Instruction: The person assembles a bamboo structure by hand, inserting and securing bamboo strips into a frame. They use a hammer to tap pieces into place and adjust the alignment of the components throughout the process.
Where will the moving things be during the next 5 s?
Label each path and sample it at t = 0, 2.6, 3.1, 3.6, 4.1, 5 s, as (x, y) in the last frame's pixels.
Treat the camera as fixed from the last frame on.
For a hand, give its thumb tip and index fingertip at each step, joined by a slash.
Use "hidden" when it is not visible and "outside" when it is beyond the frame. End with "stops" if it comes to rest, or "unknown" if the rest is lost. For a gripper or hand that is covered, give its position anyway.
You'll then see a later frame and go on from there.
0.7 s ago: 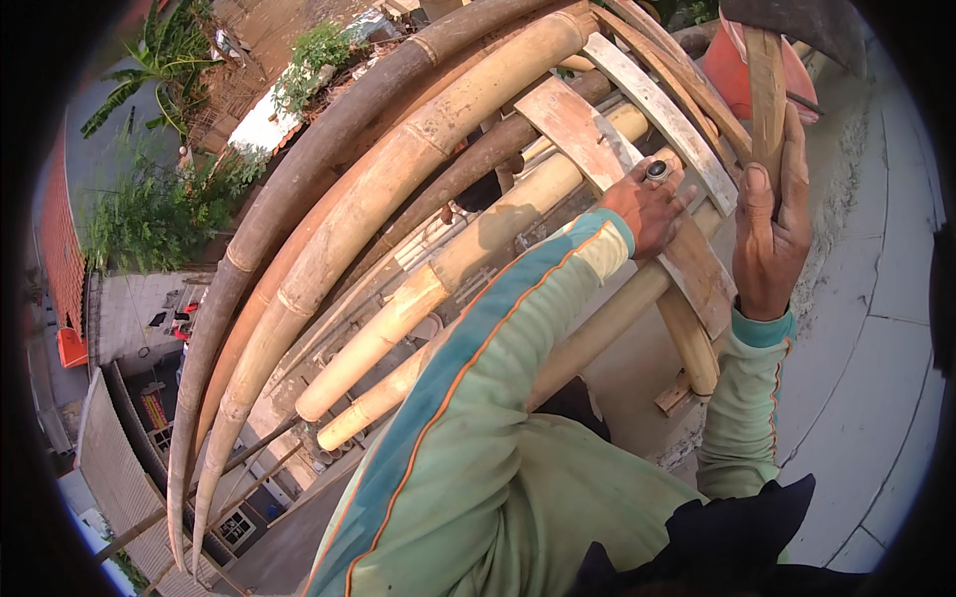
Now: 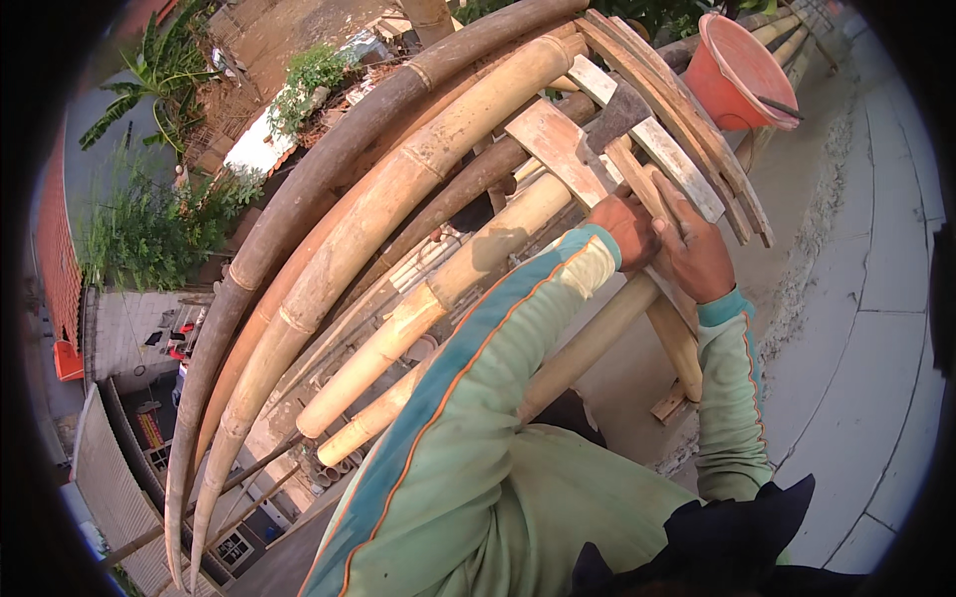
hatchet with wooden handle: (629, 161) hidden hidden (590, 185) stops
left hand: (659, 235)/(668, 207) (459, 354)/(431, 302) (462, 348)/(441, 307) (477, 375)/(436, 317) (455, 369)/(419, 324) (462, 369)/(417, 312)

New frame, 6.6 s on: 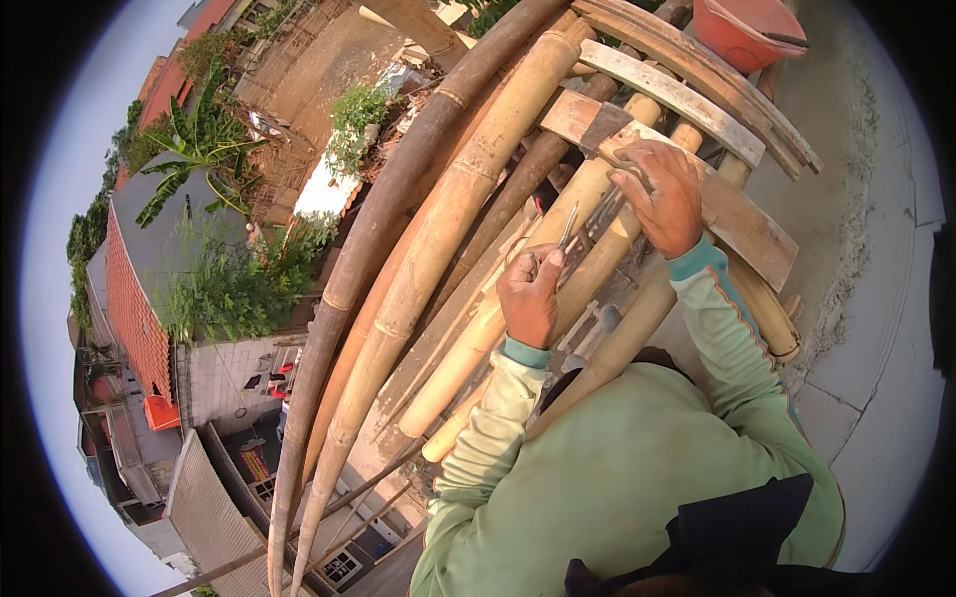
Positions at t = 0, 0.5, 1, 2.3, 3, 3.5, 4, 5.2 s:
hatchet with wooden handle: (620, 154) (632, 136) (700, 114) (640, 130) (669, 120) (654, 144) (796, 178) (789, 172)
handful of metal nails: (566, 231) (579, 201) (617, 141) (608, 136) (617, 134) (611, 133) (616, 133) (634, 130)
left hand: (558, 256)/(559, 255) (562, 201)/(561, 193) (602, 146)/(605, 139) (599, 133)/(592, 128) (602, 135)/(593, 134) (599, 139)/(591, 133) (591, 147)/(591, 132) (650, 130)/(646, 130)
right hand: (620, 181)/(625, 164) (649, 157)/(655, 146) (711, 136)/(701, 132) (666, 193)/(664, 144) (683, 185)/(685, 142) (681, 190)/(686, 154) (762, 196)/(763, 197) (758, 190)/(760, 191)

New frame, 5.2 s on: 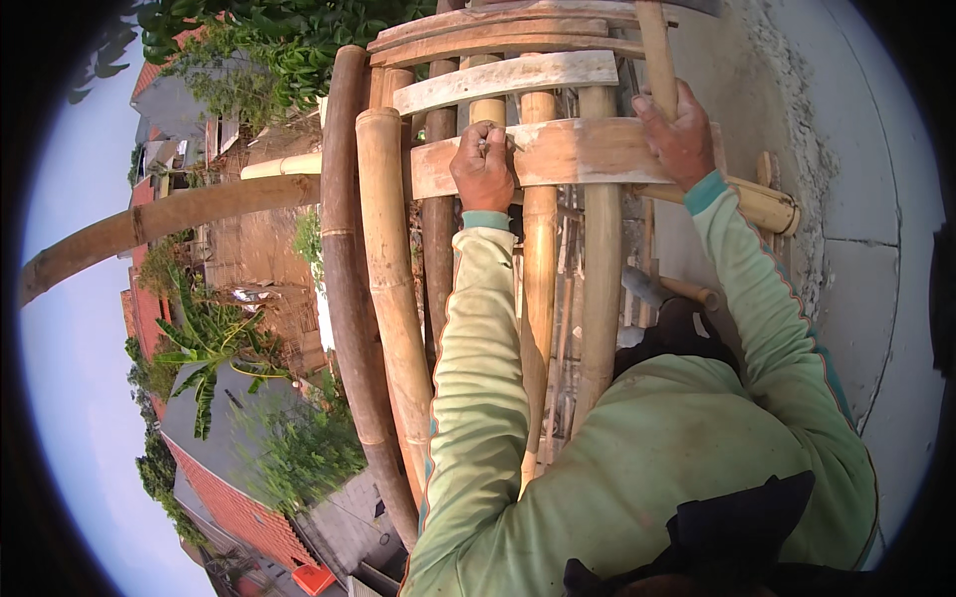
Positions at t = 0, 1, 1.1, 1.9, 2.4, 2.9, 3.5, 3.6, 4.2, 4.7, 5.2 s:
hatchet with wooden handle: (656, 48) (548, 98) (542, 115) (607, 70) (626, 62) (611, 78) (648, 68) (649, 70) (633, 76) (637, 78) (576, 109)
handful of metal nails: (487, 142) (512, 138) (513, 137) hidden hidden hidden hidden hidden hidden hidden (521, 138)
left hand: (499, 130)/(498, 131) (516, 139)/(512, 135) (516, 142)/(514, 138) (527, 337)/(524, 337) (534, 389)/(524, 377) (520, 384)/(510, 372) (551, 291)/(544, 273) (537, 284)/(528, 266) (479, 188)/(476, 170) (506, 146)/(497, 125) (528, 142)/(516, 148)
right hand: (635, 99)/(643, 94) (619, 162)/(590, 113) (619, 165)/(588, 119) (627, 120)/(626, 84) (639, 116)/(637, 78) (641, 126)/(636, 84) (660, 124)/(659, 86) (662, 124)/(662, 87) (651, 127)/(649, 91) (653, 129)/(651, 92) (630, 152)/(612, 102)

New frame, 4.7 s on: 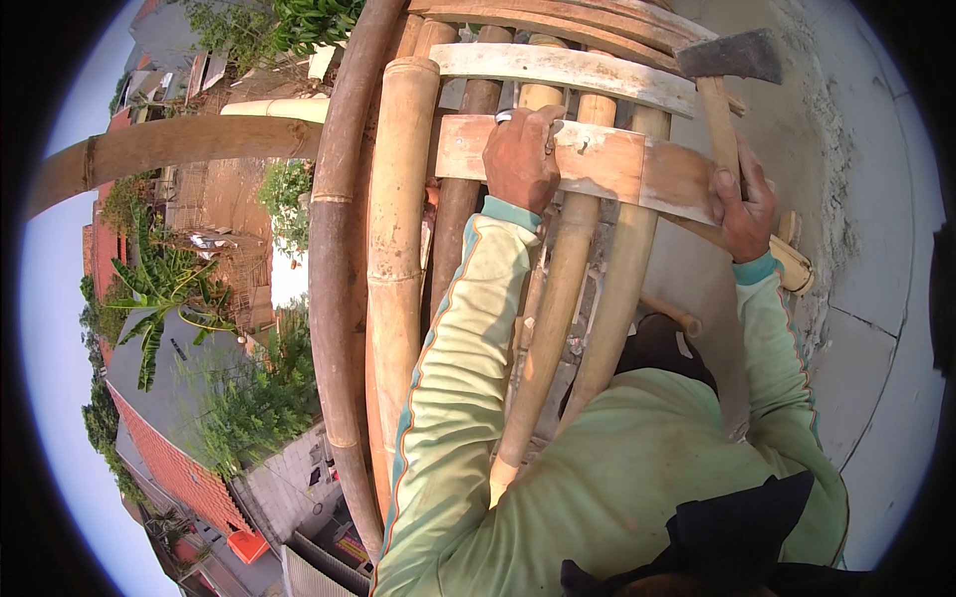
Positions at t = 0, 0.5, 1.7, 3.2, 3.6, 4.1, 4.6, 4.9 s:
hatchet with wooden handle: (719, 113) (664, 128) (616, 141) outside (641, 81) hidden (764, 95) (737, 102)
handful of metal nails: hidden (578, 135) (523, 150) (512, 142) (510, 143) (504, 146) (496, 140) (484, 157)
left hand: (559, 139)/(559, 114) (585, 142)/(570, 144) (522, 125)/(500, 92) (512, 116)/(465, 83) (510, 115)/(460, 83) (505, 119)/(449, 88) (501, 115)/(457, 84) (511, 135)/(501, 126)
right hand: (722, 170)/(725, 130) (706, 190)/(706, 135) (709, 191)/(693, 124) (804, 126)/(807, 57) (722, 164)/(714, 96) (756, 156)/(779, 78) (747, 164)/(756, 130) (728, 156)/(736, 124)

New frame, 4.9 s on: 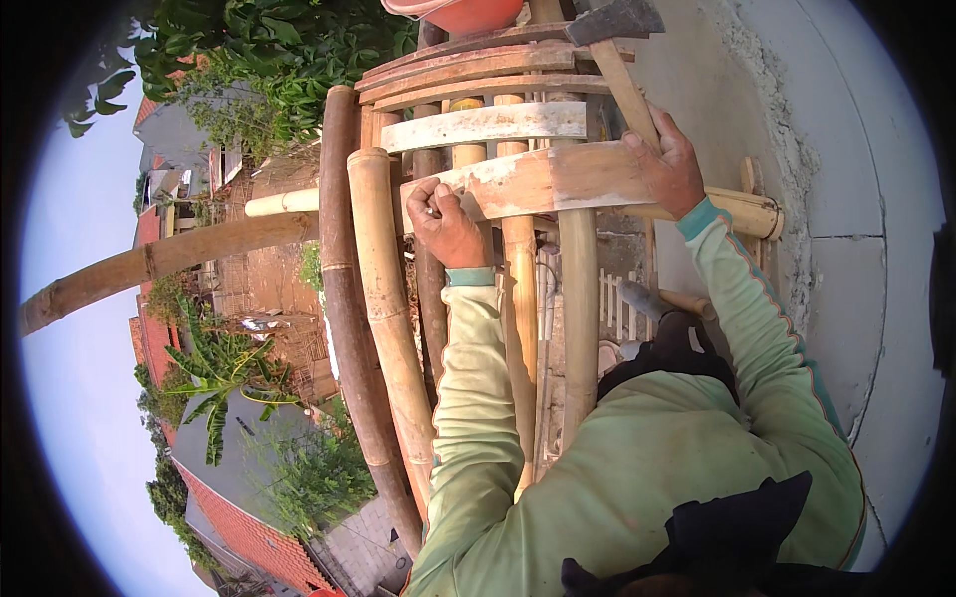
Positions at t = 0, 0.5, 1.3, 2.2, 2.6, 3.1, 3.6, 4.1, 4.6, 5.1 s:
hatchet with wooden handle: (621, 81) (626, 75) (621, 80) (670, 75) (642, 72) (636, 125) (611, 150) (642, 139) (592, 155) (657, 89)
handful of metal nails: (433, 209) (538, 219) (529, 170) (592, 154) (554, 155) (556, 153) (572, 159) (551, 153) (560, 158) (537, 180)
left hand: (447, 187)/(442, 181) (519, 207)/(523, 191) (502, 155)/(516, 147) (583, 154)/(588, 151) (560, 153)/(561, 158) (573, 165)/(571, 163) (580, 165)/(576, 160) (558, 160)/(557, 162) (569, 169)/(567, 163) (556, 186)/(555, 188)
right hand: (629, 134)/(633, 100) (627, 132)/(633, 98) (621, 137)/(632, 106) (642, 140)/(648, 124) (649, 127)/(635, 122) (669, 184)/(667, 124) (679, 203)/(660, 141) (683, 202)/(675, 141) (660, 204)/(639, 146) (654, 142)/(664, 123)

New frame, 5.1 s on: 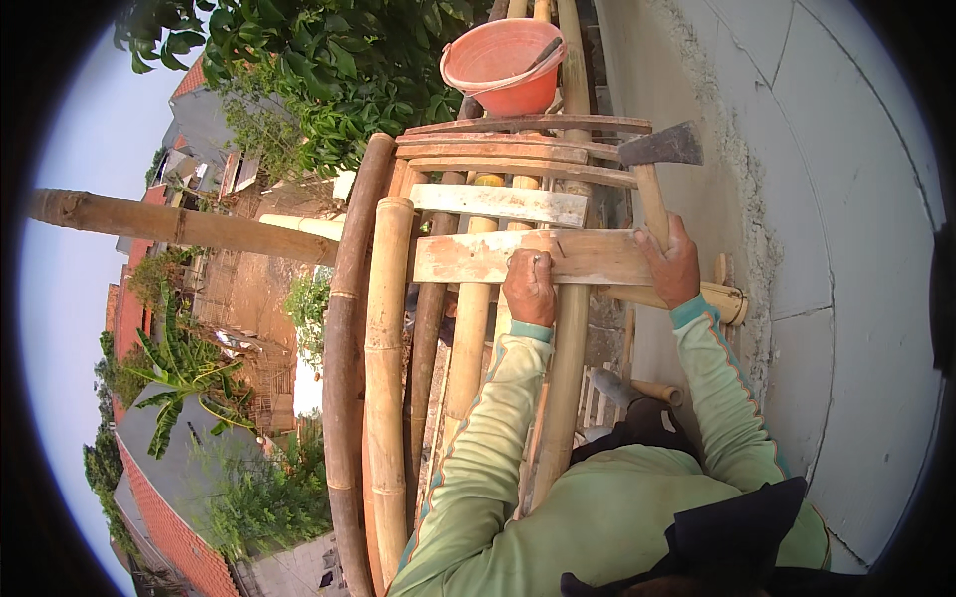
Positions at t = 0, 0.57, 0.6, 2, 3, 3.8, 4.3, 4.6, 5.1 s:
hatchet with wooden handle: (651, 191) (649, 204) (650, 204) (655, 203) (621, 228) (741, 136) (804, 208) (689, 134) (801, 222)
handful of metal nails: (541, 255) hidden hidden (556, 218) (561, 239) (531, 233) (512, 229) stops
left hand: (556, 262)/(555, 264) (580, 419)/(534, 394) (578, 418)/(532, 394) (553, 222)/(553, 228) (557, 245)/(559, 242) (538, 234)/(548, 232) (519, 225)/(530, 216) (515, 226)/(522, 214) (517, 223)/(520, 207)
right hand: (642, 236)/(653, 220) (642, 246)/(651, 227) (643, 246)/(652, 226) (646, 246)/(654, 232) (636, 283)/(640, 227) (694, 221)/(705, 172) (721, 231)/(716, 198) (668, 223)/(673, 195) (698, 244)/(728, 178)

